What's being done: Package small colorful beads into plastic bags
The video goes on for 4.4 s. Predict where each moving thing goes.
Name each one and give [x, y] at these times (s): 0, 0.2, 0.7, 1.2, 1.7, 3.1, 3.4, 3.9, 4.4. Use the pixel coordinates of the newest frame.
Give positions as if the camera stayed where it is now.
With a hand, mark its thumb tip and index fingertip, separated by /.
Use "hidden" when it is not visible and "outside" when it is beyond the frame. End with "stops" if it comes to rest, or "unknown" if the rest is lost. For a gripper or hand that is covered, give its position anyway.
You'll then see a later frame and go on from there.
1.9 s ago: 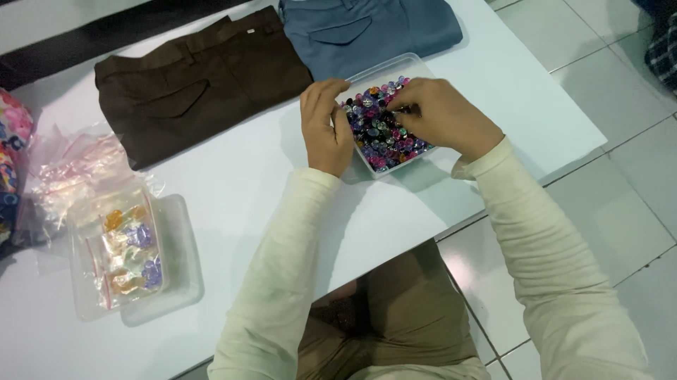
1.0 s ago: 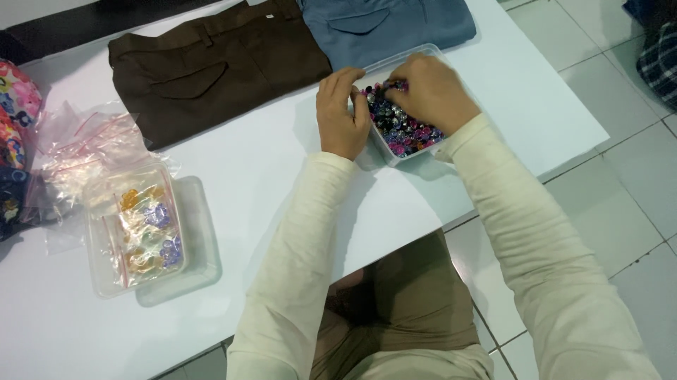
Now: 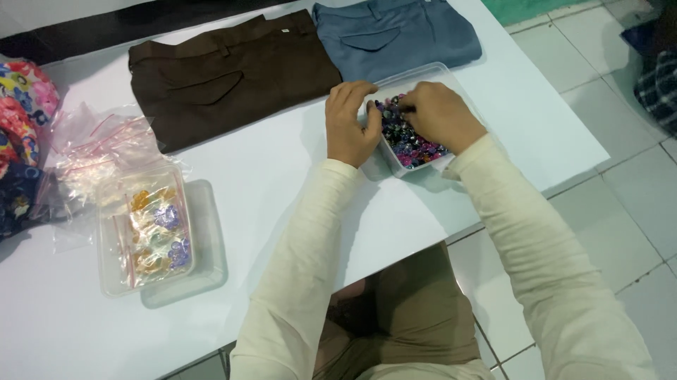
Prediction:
purple bead: hidden hidden hidden hidden hidden hidden [391, 93] [286, 134] [265, 145]
purple bead: hidden hidden hidden hidden hidden hidden [401, 93] [291, 133] [271, 140]
left hand: [368, 102]/[380, 89] [370, 103]/[378, 89] [396, 110]/[399, 91] [397, 105]/[393, 77] [408, 103]/[409, 97] [405, 114]/[410, 98] [393, 97]/[393, 83] [291, 140]/[289, 129] [271, 151]/[265, 140]
right hand: [411, 115]/[402, 107] [410, 106]/[407, 101] [398, 100]/[395, 94] [413, 91]/[406, 79] [413, 107]/[411, 92] [418, 105]/[414, 98] [408, 97]/[402, 86] [295, 134]/[288, 129] [279, 138]/[275, 135]

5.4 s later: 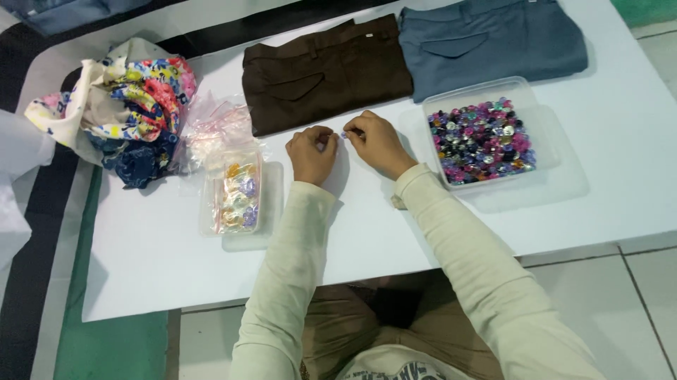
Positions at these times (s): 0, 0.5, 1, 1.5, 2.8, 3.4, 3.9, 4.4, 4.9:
left hand: [334, 137]/[330, 134] [331, 140]/[326, 130] [347, 149]/[347, 134] [455, 164]/[458, 153] [470, 125]/[475, 131] [478, 117]/[491, 115] [469, 134]/[473, 136] [467, 115]/[481, 104] [382, 131]/[386, 124]
right hand: [349, 136]/[345, 131] [355, 140]/[352, 131] [412, 185]/[406, 171] [489, 150]/[481, 133] [529, 137]/[522, 135] [520, 120]/[504, 113] [506, 126]/[498, 123] [504, 123]/[492, 115] [434, 141]/[434, 123]

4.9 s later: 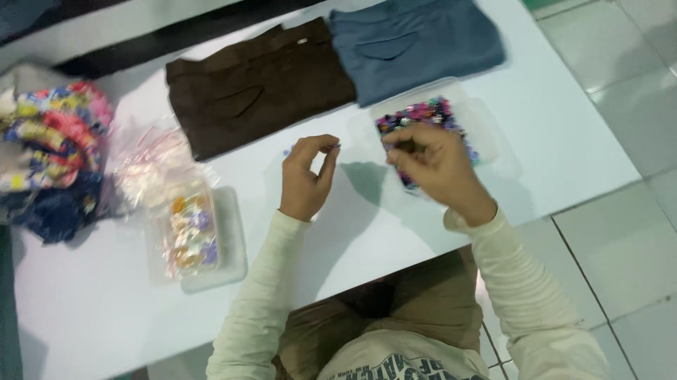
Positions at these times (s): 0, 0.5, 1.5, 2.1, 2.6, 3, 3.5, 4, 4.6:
purple bead: [337, 146] [319, 150] [290, 157] stops
purple bead: [388, 148] [299, 155] [300, 156] [293, 152] stops
left hand: [334, 149]/[338, 142] [283, 167]/[283, 164] [278, 159]/[279, 156] [281, 159]/[278, 158] [273, 160]/[271, 157] [313, 203]/[294, 179] [397, 147]/[404, 146] [418, 128]/[423, 124] [406, 149]/[409, 147]
right hand: [387, 156]/[385, 138] [296, 160]/[288, 155] [298, 148]/[289, 145] [293, 154]/[289, 151] [302, 159]/[298, 149] [346, 242]/[335, 225] [403, 166]/[411, 159] [440, 126]/[432, 112] [434, 138]/[427, 136]

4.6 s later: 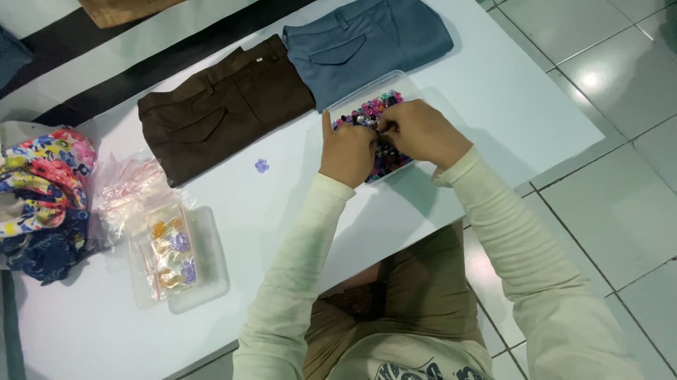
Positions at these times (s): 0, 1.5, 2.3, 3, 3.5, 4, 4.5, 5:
left hand: [367, 147]/[370, 144] [254, 188]/[253, 179] [252, 189]/[249, 180] [367, 137]/[368, 134] [375, 133]/[377, 128] [383, 134]/[387, 128] [389, 143]/[385, 108] [354, 135]/[361, 113]
right hand: [389, 132]/[383, 131] [264, 176]/[256, 173] [274, 192]/[269, 180] [401, 149]/[394, 143] [409, 122]/[399, 125] [421, 119]/[421, 126] [408, 118]/[397, 116] [378, 166]/[373, 150]

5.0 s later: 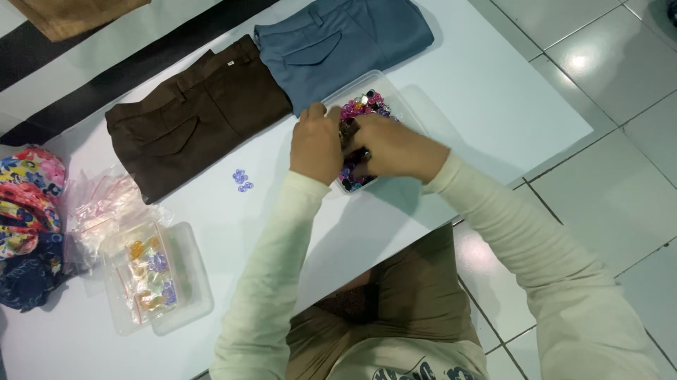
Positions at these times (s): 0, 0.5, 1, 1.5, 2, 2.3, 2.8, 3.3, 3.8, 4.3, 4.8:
purple bead: hidden hidden hidden hidden hidden hidden hidden hidden [344, 120] [242, 210] [239, 197]
purple bead: hidden hidden hidden hidden hidden hidden hidden hidden [367, 112] [267, 200] [245, 194]
left hand: [328, 139]/[334, 116] [336, 146]/[337, 147] [354, 132]/[355, 131] [348, 140]/[350, 141] [350, 135]/[359, 134] [356, 121]/[367, 113] [352, 121]/[356, 119] [353, 135]/[357, 137] [344, 133]/[347, 124] [242, 214]/[241, 210] [240, 206]/[240, 201]
right hand: [354, 173]/[348, 155] [361, 135]/[358, 132] [382, 127]/[353, 105] [389, 133]/[367, 120] [391, 126]/[378, 115] [378, 123]/[359, 101] [393, 115]/[373, 101] [384, 114]/[383, 118] [370, 120]/[362, 113] [266, 213]/[252, 205] [247, 203]/[241, 197]

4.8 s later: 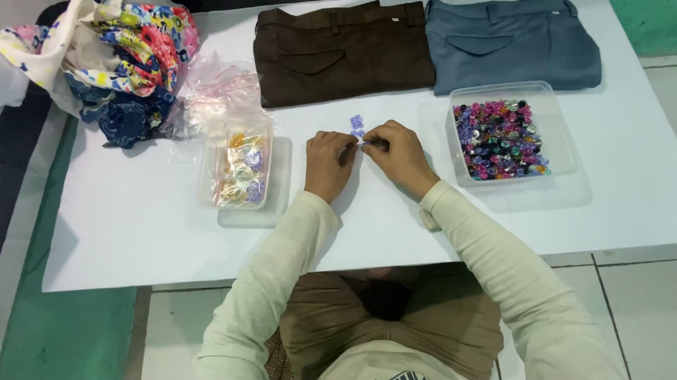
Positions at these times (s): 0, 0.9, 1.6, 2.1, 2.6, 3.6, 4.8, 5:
small clear zip bag: hidden hidden hidden [247, 88] [287, 51] [354, 72] [355, 78] [369, 70]
left hand: [353, 149]/[357, 144] [340, 141]/[338, 131] [244, 101]/[234, 91] [254, 98]/[243, 86] [275, 41]/[283, 47] [362, 90]/[358, 83] [370, 99]/[367, 104] [359, 97]/[354, 91]
right hand: [367, 148]/[365, 140] [371, 141]/[372, 133] [373, 135]/[376, 127] [376, 139]/[378, 129] [387, 121]/[389, 111] [362, 95]/[356, 83] [375, 98]/[364, 87] [378, 97]/[366, 87]

